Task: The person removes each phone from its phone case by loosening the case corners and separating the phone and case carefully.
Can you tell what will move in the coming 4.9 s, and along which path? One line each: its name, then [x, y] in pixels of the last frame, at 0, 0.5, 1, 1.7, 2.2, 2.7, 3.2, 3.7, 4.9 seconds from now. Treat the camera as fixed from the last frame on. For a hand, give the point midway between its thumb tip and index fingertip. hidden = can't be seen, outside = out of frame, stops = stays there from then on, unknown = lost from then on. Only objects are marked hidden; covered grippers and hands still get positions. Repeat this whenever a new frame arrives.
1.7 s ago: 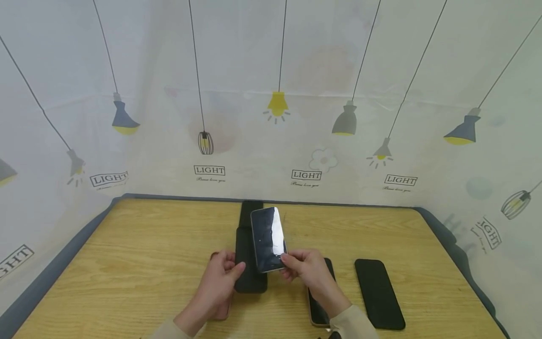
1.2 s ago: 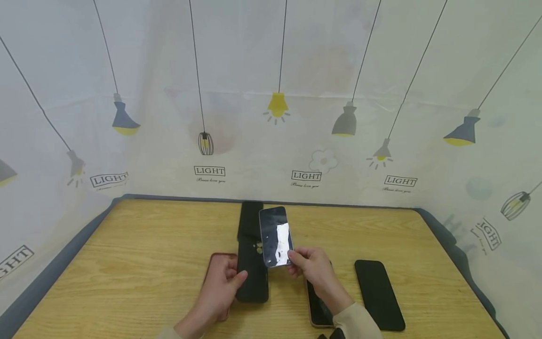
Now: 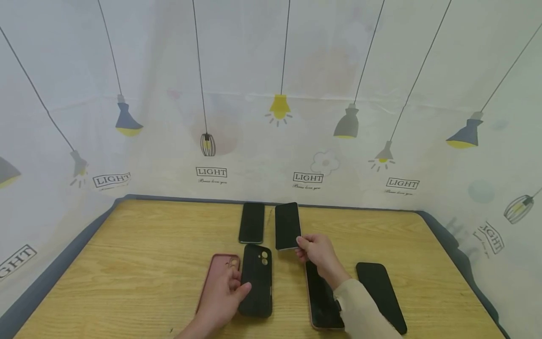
black phone case: [257, 281] [251, 281] [251, 281] [254, 278] [261, 280] [266, 285] [272, 289] [271, 280] [271, 280]
left hand: [250, 276] [250, 275] [250, 276] [252, 275] [254, 277] [256, 281] [256, 287] [255, 281] [298, 290]
right hand: [296, 238] [294, 236] [293, 236] [296, 238] [299, 237] [299, 238] [297, 238] [305, 241] [330, 260]

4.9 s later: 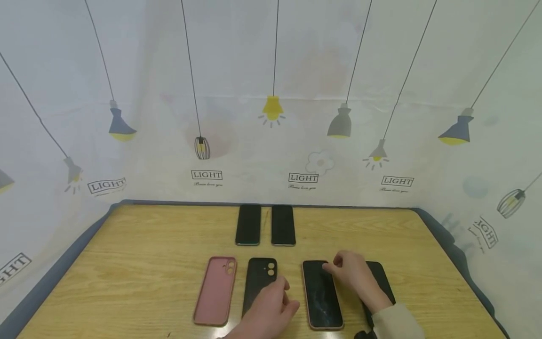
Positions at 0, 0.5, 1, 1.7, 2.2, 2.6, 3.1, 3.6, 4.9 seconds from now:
black smartphone: [322, 295] [322, 295] [322, 295] [314, 286] [304, 275] [296, 272] stops
pink phone case: [305, 296] [305, 296] [304, 293] [298, 284] [287, 272] [279, 271] stops
left hand: [295, 291] [302, 291] [304, 290] [297, 280] [291, 273] [293, 280] stops
right hand: [327, 260] [324, 273] [322, 275] [317, 258] [311, 247] [305, 245] [301, 240] [298, 238] [305, 233]

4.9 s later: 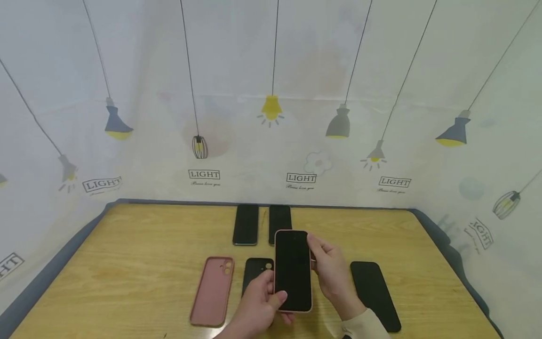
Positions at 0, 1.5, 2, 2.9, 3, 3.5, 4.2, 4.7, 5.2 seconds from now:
black smartphone: [293, 270] [290, 269] [291, 267] [293, 267] [293, 268] [284, 259] [269, 242] stops
pink phone case: [275, 268] [273, 266] [273, 265] [276, 265] [275, 265] [266, 258] [251, 242] stops
left hand: [289, 280] [287, 280] [287, 274] [288, 275] [288, 274] [280, 268] [269, 250] stops
right hand: [303, 234] [297, 236] [303, 237] [303, 236] [303, 235] [298, 235] [279, 251] [283, 249] [288, 248]

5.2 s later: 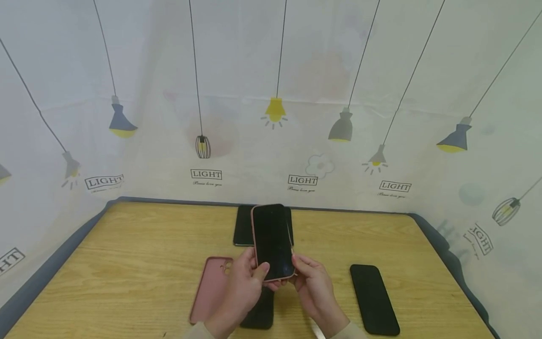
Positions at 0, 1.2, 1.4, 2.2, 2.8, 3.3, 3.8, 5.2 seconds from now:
black smartphone: [273, 242] [273, 244] [273, 245] [275, 249] [275, 248] [278, 246] [284, 247] [315, 232]
pink phone case: [254, 241] [253, 243] [254, 244] [256, 246] [256, 246] [258, 246] [262, 249] [288, 266]
left hand: [271, 250] [270, 250] [270, 252] [271, 255] [271, 254] [276, 252] [274, 258] [286, 273]
right hand: [289, 250] [291, 265] [290, 265] [285, 269] [286, 273] [291, 264] [297, 260] [323, 244]

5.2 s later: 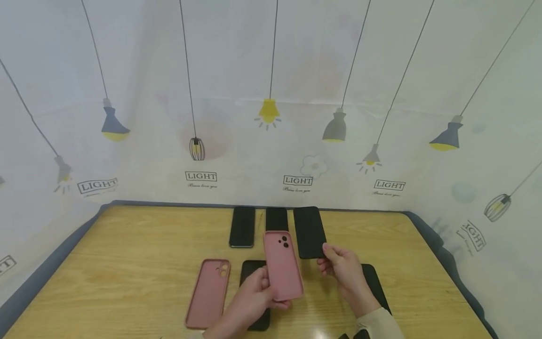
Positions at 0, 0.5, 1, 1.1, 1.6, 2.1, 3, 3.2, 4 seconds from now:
pink phone case: [284, 266] [288, 271] [291, 276] [292, 277] [293, 280] [295, 281] [296, 283] [298, 284] [300, 292]
left hand: [282, 274] [286, 283] [288, 288] [288, 289] [290, 291] [291, 294] [292, 294] [293, 294] [297, 299]

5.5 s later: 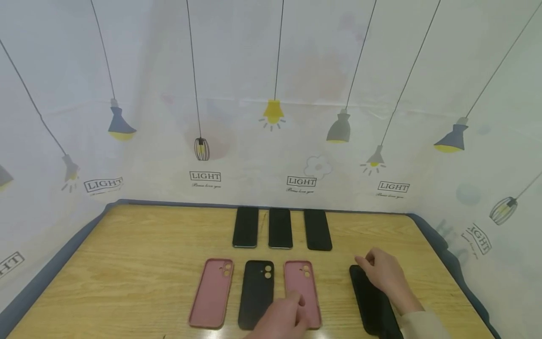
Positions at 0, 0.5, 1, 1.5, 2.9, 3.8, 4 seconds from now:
smartphone in black case: [372, 300] [372, 300] [372, 300] [373, 301] [340, 274] [321, 267] [320, 269]
left hand: [307, 307] [325, 310] [339, 308] [337, 305] [324, 284] [322, 285] [319, 287]
right hand: [357, 257] [368, 270] [367, 276] [365, 277] [341, 241] [322, 234] [321, 233]

